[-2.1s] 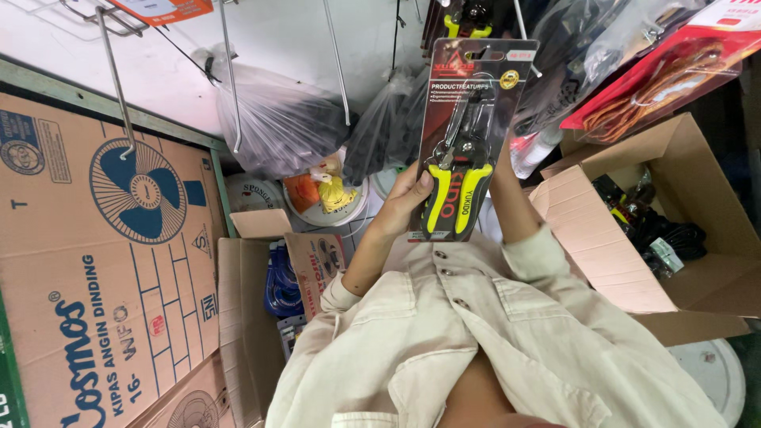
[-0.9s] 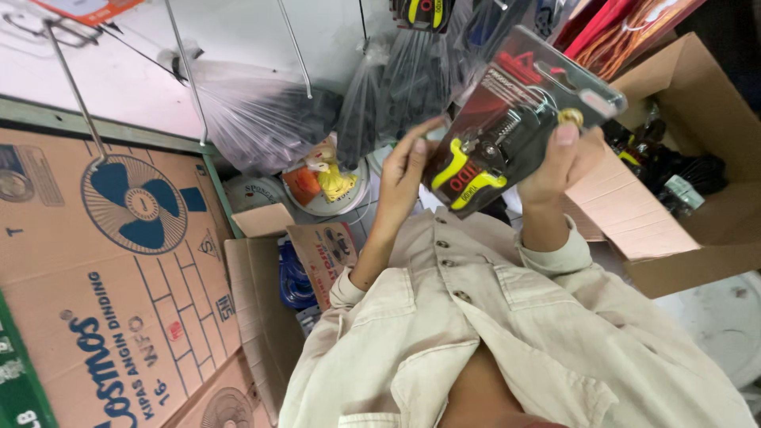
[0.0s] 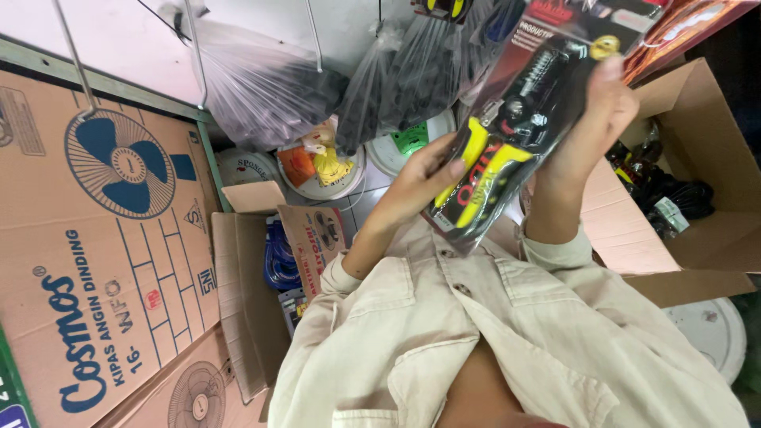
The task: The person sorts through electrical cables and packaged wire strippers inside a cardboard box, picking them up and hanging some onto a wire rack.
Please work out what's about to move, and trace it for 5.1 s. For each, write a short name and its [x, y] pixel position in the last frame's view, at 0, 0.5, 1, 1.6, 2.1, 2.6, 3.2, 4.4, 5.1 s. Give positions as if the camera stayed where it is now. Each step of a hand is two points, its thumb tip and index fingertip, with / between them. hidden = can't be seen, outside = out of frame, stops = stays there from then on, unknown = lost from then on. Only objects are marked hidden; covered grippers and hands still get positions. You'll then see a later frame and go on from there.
yellow-handled wire stripper in blister pack: [529, 113] [564, 121] [512, 137] [547, 129] [581, 157] [505, 121] [505, 117] [510, 111] [517, 99]
left hand: [463, 168]/[477, 142] [458, 210]/[470, 178] [430, 177]/[391, 115] [424, 137]/[411, 84] [460, 144]/[483, 124] [466, 181]/[482, 165] [470, 177]/[483, 167] [463, 176]/[471, 167] [483, 155]/[483, 147]
right hand: [621, 67]/[585, 86] [588, 73]/[568, 97] [581, 105]/[547, 78] [647, 125]/[618, 69] [582, 144]/[564, 112] [550, 71]/[540, 81] [582, 85]/[477, 72] [529, 88]/[559, 39] [539, 63]/[552, 31]

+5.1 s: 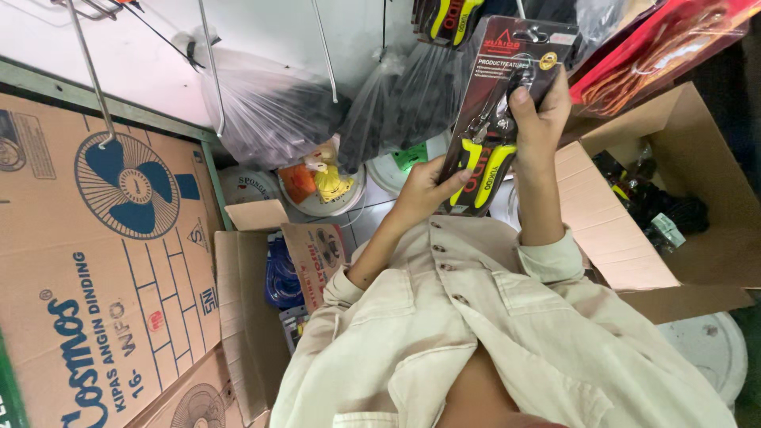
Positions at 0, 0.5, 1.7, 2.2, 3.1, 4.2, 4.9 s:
yellow-handled wire stripper in blister pack: [502, 119] [492, 75] [473, 12] [373, 25] hidden hidden hidden
yellow-handled wire stripper in blister pack: hidden hidden hidden hidden hidden [588, 191] [638, 166]
left hand: [469, 174]/[470, 165] [467, 126]/[464, 110] [448, 64]/[450, 55] [411, 120]/[404, 110] [536, 183]/[530, 173] [549, 193]/[551, 189] [612, 200]/[599, 142]
right hand: [519, 88]/[532, 55] [505, 45]/[521, 16] [471, 29]/outside [459, 175]/[448, 164] [543, 179]/[550, 153] [574, 187]/[600, 171] [653, 171]/[662, 155]

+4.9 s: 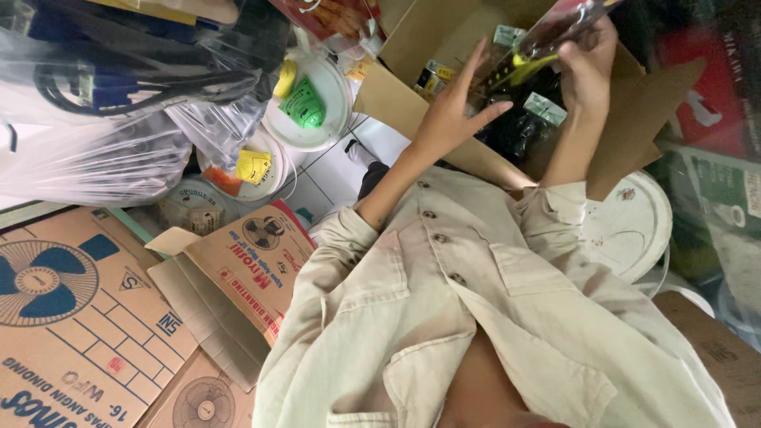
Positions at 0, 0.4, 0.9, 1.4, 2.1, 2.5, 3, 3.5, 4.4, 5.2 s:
yellow-handled wire stripper in blister pack: [541, 45] [482, 45] [446, 55] [425, 44] [366, 124] [316, 147] [312, 154] [317, 159] [277, 175] [271, 178]
black item in bag with green Torch label: hidden hidden hidden [555, 15] [500, 100] [451, 131] [425, 166] [400, 160] [380, 139] [382, 183]
left hand: [510, 108]/[480, 36] [473, 102]/[463, 96] [452, 117]/[443, 109] [441, 119]/[429, 97] [402, 199]/[395, 182] [369, 213]/[361, 192] [359, 220]/[354, 200] [352, 226]/[349, 207] [333, 231]/[329, 216] [327, 231]/[323, 216]
right hand: [557, 50]/[568, 21] [521, 22]/[510, 19] [469, 111]/[472, 86] [522, 51]/outside [477, 126]/[481, 62] [465, 109]/[441, 97] [426, 139]/[402, 141] [412, 131]/[382, 124] [404, 106]/[360, 115] [413, 127]/[341, 188]

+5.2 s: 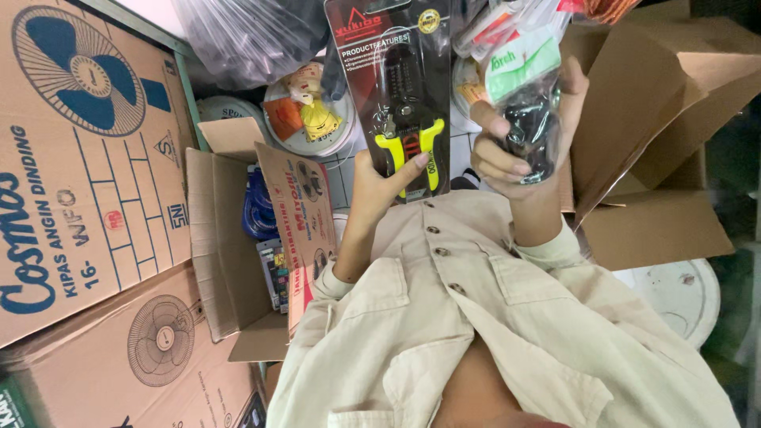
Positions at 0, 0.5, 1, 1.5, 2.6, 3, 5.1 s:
yellow-handled wire stripper in blister pack: [398, 93] [390, 96] [418, 100] [439, 111] [383, 104] [401, 121] outside
black item in bag with green Torch label: [527, 107] [518, 100] [513, 108] [500, 104] [548, 85] [542, 85] hidden
left hand: [424, 160]/[422, 148] [419, 162]/[417, 149] [429, 146]/[438, 123] [434, 155]/[444, 135] [406, 160]/[418, 130] [433, 187]/[432, 164] [78, 353]/[73, 302]
right hand: [571, 70]/[501, 90] [510, 111]/[548, 37] [535, 70]/[521, 71] [547, 53]/[531, 72] [567, 56]/[522, 56] [600, 26]/[545, 33] unknown

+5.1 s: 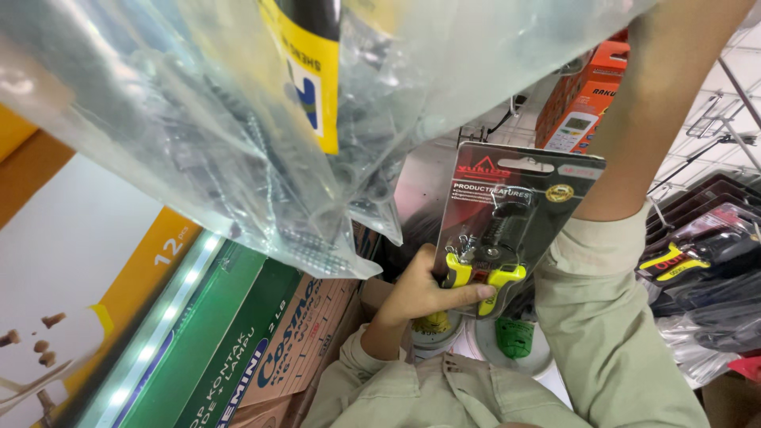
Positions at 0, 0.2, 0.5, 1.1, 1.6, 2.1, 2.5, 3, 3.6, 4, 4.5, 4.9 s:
yellow-handled wire stripper in blister pack: [505, 228] [505, 211] [510, 214] [492, 218] [544, 264] [604, 263] [590, 272] [613, 278] [573, 251] [653, 291] [628, 259] [606, 270]
left hand: [487, 296]/[488, 274] [490, 281]/[492, 256] [494, 283]/[493, 259] [487, 282]/[489, 257] [513, 313]/[509, 294] [580, 318]/[550, 272] [573, 301]/[612, 301] [588, 303]/[623, 319] [556, 290]/[531, 289] [597, 322]/[576, 316] [601, 316]/[592, 294] [564, 298]/[578, 313]

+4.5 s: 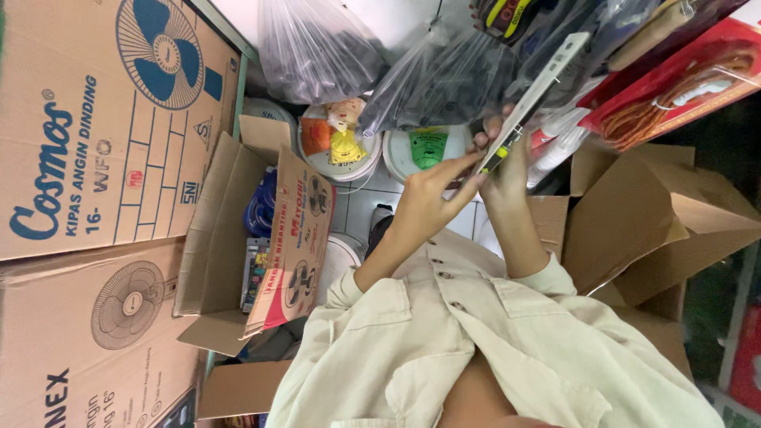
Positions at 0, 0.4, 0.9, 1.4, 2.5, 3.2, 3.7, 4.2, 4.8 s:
yellow-handled wire stripper in blister pack: [529, 105] [502, 119] [481, 168] [495, 141] [525, 110] [533, 115] [530, 116] [544, 96] [560, 55]
left hand: [482, 181]/[477, 154] [447, 159]/[462, 174] [431, 136]/[459, 175] [450, 153]/[454, 165] [455, 163]/[459, 148] [474, 181]/[477, 162] [475, 156]/[479, 145] [491, 121]/[494, 113] [508, 76]/[510, 69]
right hand: [518, 118]/[503, 109] [502, 150]/[494, 124] [476, 145]/[461, 161] [495, 149]/[481, 135] [551, 143]/[525, 142] [533, 134]/[501, 142] [543, 143]/[527, 136] [550, 114]/[538, 109] [559, 78]/[594, 62]

